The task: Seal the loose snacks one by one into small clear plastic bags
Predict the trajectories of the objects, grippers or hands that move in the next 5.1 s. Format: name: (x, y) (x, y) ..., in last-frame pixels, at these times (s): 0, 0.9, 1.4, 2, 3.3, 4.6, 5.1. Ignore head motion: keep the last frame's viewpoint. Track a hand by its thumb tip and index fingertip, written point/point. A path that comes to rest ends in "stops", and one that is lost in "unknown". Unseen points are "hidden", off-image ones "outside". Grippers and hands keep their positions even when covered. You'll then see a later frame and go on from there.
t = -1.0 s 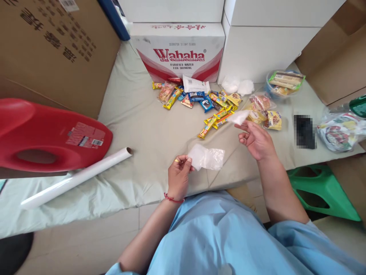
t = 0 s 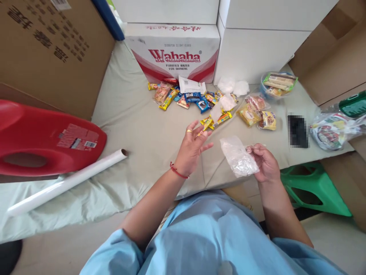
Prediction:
clear plastic sheet: (239, 157) (222, 152) (222, 151) (212, 155) (206, 149) (190, 160) (195, 163)
left hand: (209, 135)/(204, 130) (215, 159)/(213, 165) (215, 162)/(212, 166) (197, 163)/(199, 166) (197, 160)/(193, 158) (192, 170)/(185, 168) (197, 174)/(198, 176)
right hand: (254, 150)/(257, 153) (241, 154)/(243, 156) (237, 152)/(240, 153) (229, 156)/(232, 158) (229, 150)/(230, 144) (196, 199)/(192, 200) (203, 154)/(209, 136)

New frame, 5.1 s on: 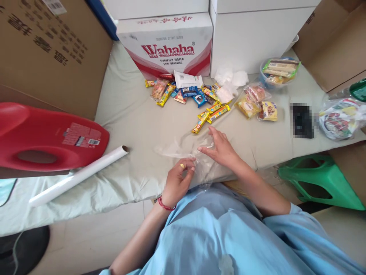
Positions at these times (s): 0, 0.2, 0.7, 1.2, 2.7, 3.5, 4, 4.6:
bunch of yellow snack bars: (211, 116) (211, 116) (211, 116) (211, 116) (213, 113) (190, 149) (190, 150) (193, 152)
left hand: (194, 167)/(195, 169) (181, 159)/(181, 164) (157, 162)/(149, 159) (179, 154)/(179, 144) (181, 160)/(183, 147) (182, 160)/(181, 145) stops
right hand: (200, 148)/(205, 129) (209, 142)/(210, 141) (224, 153)/(224, 153) (216, 145)/(214, 148) (221, 119)/(220, 114) (199, 152)/(197, 145) (193, 157)/(189, 146) (195, 153)/(190, 146)

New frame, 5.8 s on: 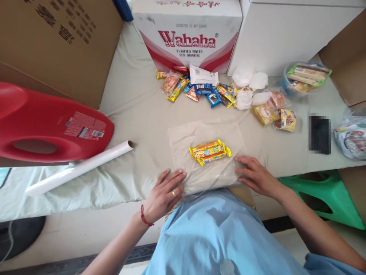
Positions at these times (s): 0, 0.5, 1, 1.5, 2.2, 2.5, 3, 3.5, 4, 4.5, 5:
clear plastic sheet: (208, 158) (205, 149) (203, 148) (206, 146) (212, 152) (210, 153) (208, 154) (207, 155) (213, 152) (213, 152) (207, 153)
bunch of yellow snack bars: (210, 152) (210, 152) (204, 154) (211, 152) (206, 152) (203, 153) (203, 154) (203, 155) (209, 152) stops
left hand: (180, 191)/(185, 190) (172, 150)/(172, 154) (169, 164)/(172, 156) (198, 162)/(209, 151) (196, 166)/(207, 157) (184, 150)/(183, 138) (173, 160)/(173, 166) (187, 160)/(182, 159) (200, 154)/(200, 153) (209, 165)/(211, 153) (208, 165)/(213, 154)
right hand: (241, 179)/(236, 173) (233, 135)/(231, 137) (203, 151)/(201, 151) (203, 128)/(200, 116) (204, 159)/(201, 159) (205, 158)/(197, 159) (205, 159)/(196, 159) (207, 160)/(194, 158) (207, 168)/(198, 164) (230, 146)/(234, 140) (219, 144)/(218, 147)

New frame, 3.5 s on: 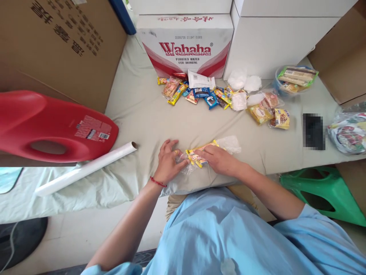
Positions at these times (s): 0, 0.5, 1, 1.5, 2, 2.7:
clear plastic sheet: (206, 153) (211, 149) (211, 150) (206, 151) (201, 152) (199, 138)
bunch of yellow snack bars: (202, 154) (208, 150) (207, 151) (206, 151) (201, 152) (199, 138)
left hand: (187, 159)/(182, 158) (199, 152)/(200, 152) (208, 163)/(210, 152) (207, 163)/(211, 152) (198, 169)/(204, 154) (184, 161)/(176, 152)
right hand: (206, 159)/(194, 156) (206, 165)/(198, 162) (228, 144)/(232, 139) (216, 142)/(216, 145) (203, 161)/(198, 153) (207, 145)/(201, 139)

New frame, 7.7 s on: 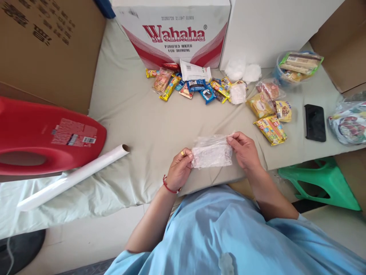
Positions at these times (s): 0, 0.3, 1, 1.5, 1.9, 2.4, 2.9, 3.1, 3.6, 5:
clear plastic sheet: (212, 152) (219, 158) (206, 156) (202, 159) (209, 166) (208, 157) (200, 157) (199, 155) (199, 146) (187, 147)
left hand: (195, 155)/(191, 159) (183, 150)/(183, 142) (201, 149)/(204, 159) (187, 144)/(193, 150) (172, 143)/(181, 147) (174, 143)/(182, 144) (173, 141)/(182, 143) (171, 141)/(180, 143) (160, 141)/(169, 143) (185, 150)/(186, 153)
right hand: (226, 139)/(228, 142) (231, 143)/(232, 145) (221, 157)/(219, 146) (220, 153)/(217, 153) (236, 153)/(232, 152) (225, 161)/(222, 155) (202, 165)/(203, 165) (209, 160)/(210, 159) (238, 144)/(239, 145) (220, 148)/(217, 150)

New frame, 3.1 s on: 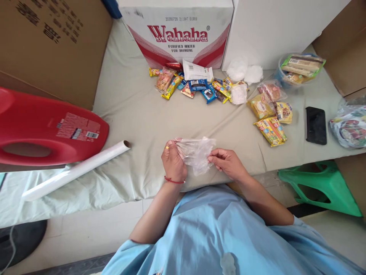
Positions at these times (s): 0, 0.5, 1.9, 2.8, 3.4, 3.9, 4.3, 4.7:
clear plastic sheet: (197, 154) (198, 145) (186, 145) (186, 150) (198, 162) (196, 138) (199, 154) (200, 150)
left hand: (170, 139)/(179, 141) (160, 139)/(169, 141) (183, 147)/(185, 150) (175, 138)/(173, 146) (184, 144)/(185, 146) (178, 138)/(177, 143) (164, 132)/(160, 138) (174, 134)/(170, 141)
right hand: (207, 158)/(208, 158) (237, 144)/(238, 145) (218, 146)/(216, 149) (218, 141)/(215, 145) (220, 145)/(223, 148) (207, 153)/(204, 151) (235, 138)/(236, 140) (215, 145)/(216, 142)

